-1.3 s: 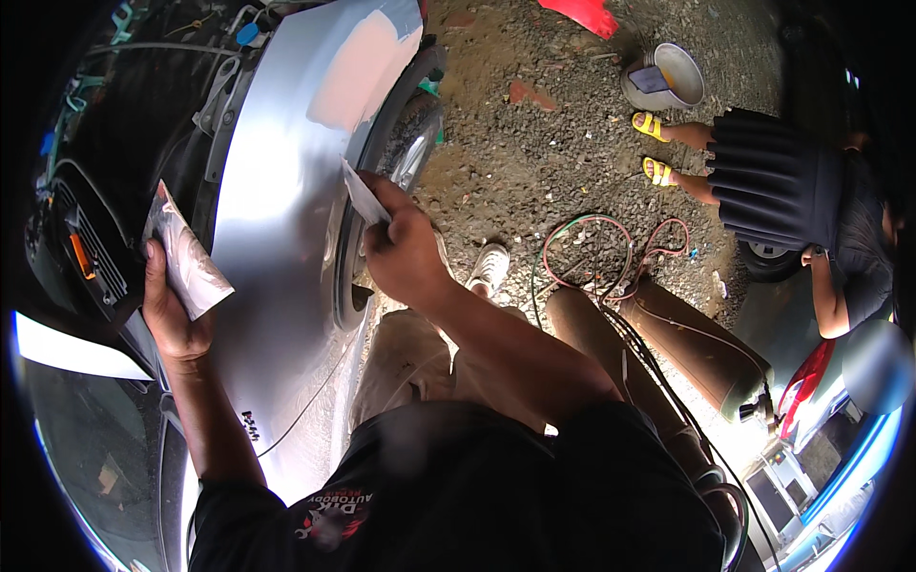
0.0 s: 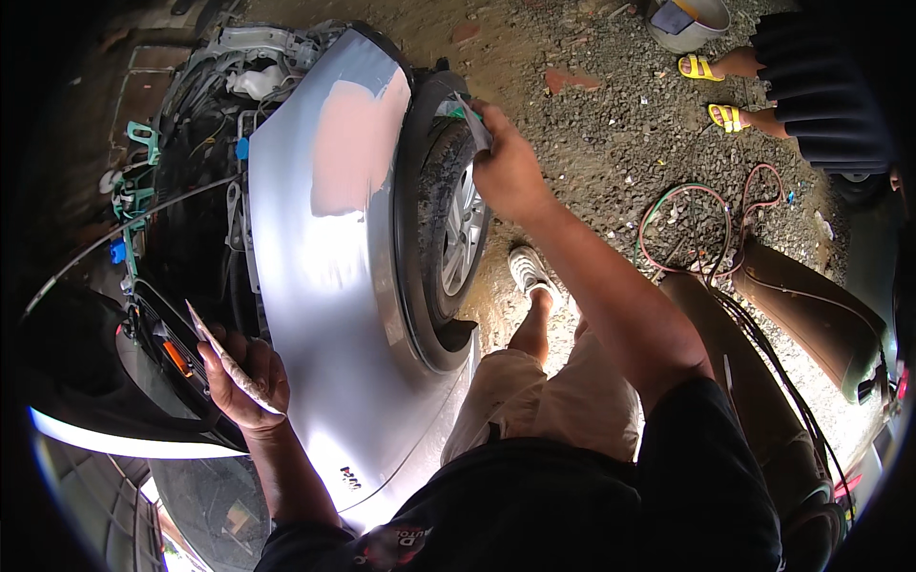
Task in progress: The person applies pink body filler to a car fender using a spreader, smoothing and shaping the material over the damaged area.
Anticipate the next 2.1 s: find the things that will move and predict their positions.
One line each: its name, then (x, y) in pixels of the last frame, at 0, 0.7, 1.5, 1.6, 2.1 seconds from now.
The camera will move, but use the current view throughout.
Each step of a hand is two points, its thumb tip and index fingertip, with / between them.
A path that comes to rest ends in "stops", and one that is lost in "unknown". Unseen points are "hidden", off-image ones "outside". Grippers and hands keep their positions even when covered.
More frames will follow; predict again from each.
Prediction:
small flat filler spreader: (474, 124) (420, 85) (391, 126) (383, 143) (376, 272)
wide mixing plate smeared with pink filler: (233, 365) (252, 381) (260, 376) stops
left hand: (200, 352)/(216, 324) (221, 368)/(233, 344) (224, 367)/(241, 341) stops
right hand: (482, 155)/(469, 111) (439, 107)/(420, 74) (415, 146)/(389, 111) (408, 166)/(382, 127) (408, 294)/(377, 250)

